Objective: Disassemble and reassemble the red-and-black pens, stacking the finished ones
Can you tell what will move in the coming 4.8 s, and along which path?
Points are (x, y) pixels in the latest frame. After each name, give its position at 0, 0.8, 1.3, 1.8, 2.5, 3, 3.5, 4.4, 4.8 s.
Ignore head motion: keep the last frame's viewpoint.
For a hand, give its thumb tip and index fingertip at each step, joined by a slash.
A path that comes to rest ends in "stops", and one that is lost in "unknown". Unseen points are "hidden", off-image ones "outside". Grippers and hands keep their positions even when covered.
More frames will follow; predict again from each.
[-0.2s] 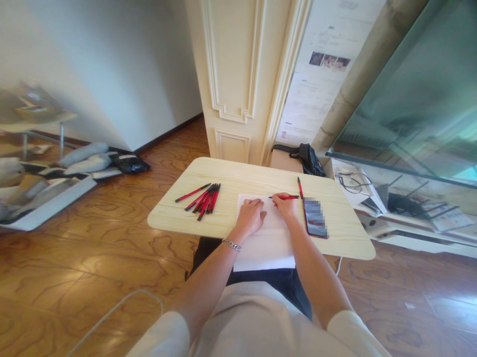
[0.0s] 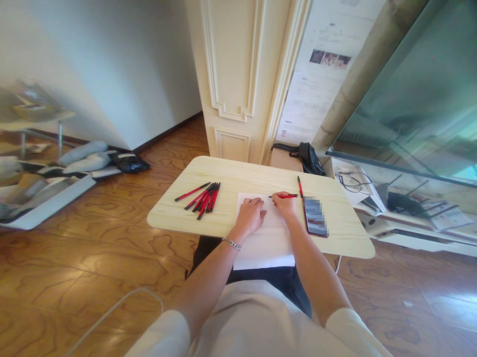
red-and-black pen: (283, 196) (297, 197) (298, 202) (299, 202) (268, 213) (294, 198) (305, 185) (302, 185) (300, 187)
left hand: (265, 211)/(265, 203) (263, 212)/(265, 206) (260, 210)/(262, 204) (268, 219)/(269, 215) (265, 210)/(268, 212) (277, 212)/(277, 210) (270, 216)/(270, 213) (271, 220)/(271, 217) (254, 215)/(255, 212)
right hand: (275, 197)/(274, 199) (292, 189)/(288, 190) (316, 190)/(298, 195) (317, 189)/(303, 189) (281, 221)/(279, 221) (296, 204)/(294, 203) unknown

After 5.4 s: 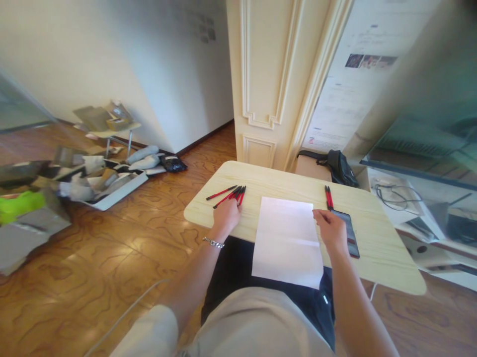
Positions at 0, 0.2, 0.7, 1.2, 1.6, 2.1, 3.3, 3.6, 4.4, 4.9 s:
red-and-black pen: hidden hidden (281, 218) (282, 221) (280, 222) (287, 224) (290, 240) stops
left hand: (242, 206)/(238, 207) (241, 205)/(237, 208) (280, 229)/(275, 234) (280, 227)/(272, 234) (273, 225)/(270, 230) (276, 223)/(274, 229) (296, 230)/(298, 238) (295, 231)/(298, 239) (295, 231)/(298, 237) (295, 231)/(296, 233)
right hand: (316, 212)/(314, 212) (312, 222)/(310, 221) (301, 231)/(303, 226) (303, 229)/(303, 225) (284, 210)/(288, 215) (289, 209)/(288, 217) (300, 216)/(293, 218) stops

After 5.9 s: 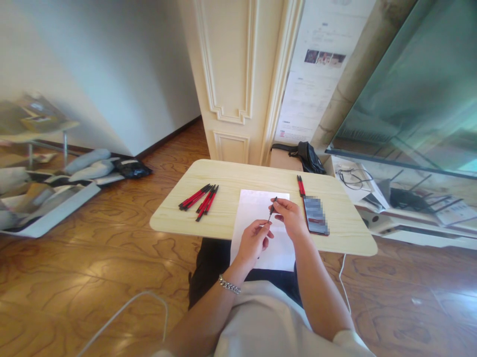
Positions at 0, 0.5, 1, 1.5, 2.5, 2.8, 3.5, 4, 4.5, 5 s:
red-and-black pen: (264, 238) (254, 238) (253, 238) (257, 240) (259, 239) (260, 238) (266, 238) (267, 240) (265, 236) (271, 223)
black pen grip tip: (274, 204) (260, 206) (258, 209) stops
thin pen ink refill: (269, 218) (257, 216) (254, 217) (261, 215) (272, 208) stops
left hand: (270, 225)/(272, 225) (259, 222)/(261, 222) (258, 221)/(260, 221) (263, 224)/(264, 225) (264, 226)/(266, 221) (265, 223)/(263, 220) (270, 223)/(265, 225) (270, 225)/(266, 226) (266, 222)/(266, 220) (272, 221)/(269, 218)
right hand: (276, 203)/(273, 200) (260, 204)/(262, 202) (261, 204)/(259, 211) (265, 205)/(268, 210) (270, 204)/(272, 208) (270, 205)/(269, 209) (270, 222)/(263, 225) (275, 209)/(273, 208) (277, 206)/(275, 208) (274, 222)/(273, 219)

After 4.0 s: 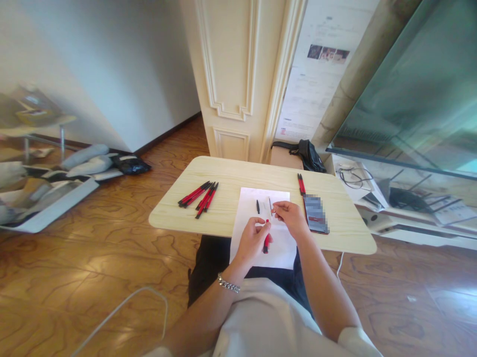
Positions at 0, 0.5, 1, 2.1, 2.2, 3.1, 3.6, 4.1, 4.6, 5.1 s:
red-and-black pen: (267, 238) (265, 234) (271, 221) (280, 210) (280, 210) (267, 221) (262, 221) (262, 221) (265, 221) (266, 223)
right hand: (275, 207)/(273, 206) (277, 204)/(275, 206) (274, 219)/(273, 217) (280, 201)/(282, 204) (277, 200)/(281, 204) (273, 212)/(268, 212) (275, 209)/(272, 207) (277, 206)/(275, 205) (279, 207)/(276, 207) (280, 210)/(275, 208)

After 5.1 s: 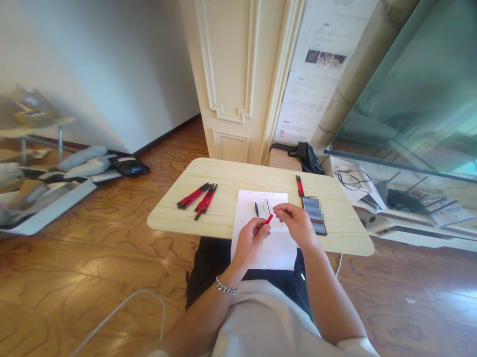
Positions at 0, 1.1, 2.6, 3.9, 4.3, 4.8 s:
small pen spring: (263, 208) (263, 208) (263, 208) (264, 208) (270, 196) (275, 194)
right hand: (279, 212)/(274, 210) (270, 207)/(270, 208) (278, 199)/(276, 198) (264, 206)/(266, 207) (272, 197)/(269, 195) (276, 195)/(274, 194)

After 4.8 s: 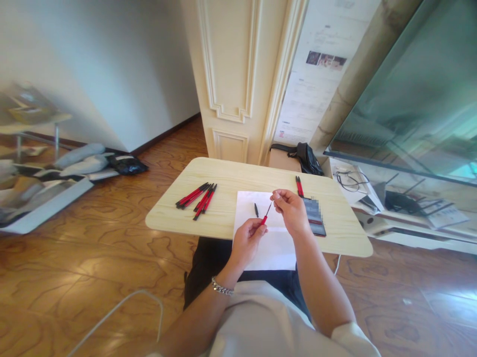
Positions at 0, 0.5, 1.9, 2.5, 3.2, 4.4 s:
black pen grip tip: (256, 209) (256, 209) (272, 198) (269, 212) (272, 210) (272, 214)
small pen spring: (275, 194) (267, 211) hidden hidden hidden hidden
right hand: (276, 195)/(274, 194) (267, 210)/(264, 210) (275, 193)/(274, 190) (273, 208)/(270, 206) (269, 211)/(270, 216) (278, 208)/(271, 209)

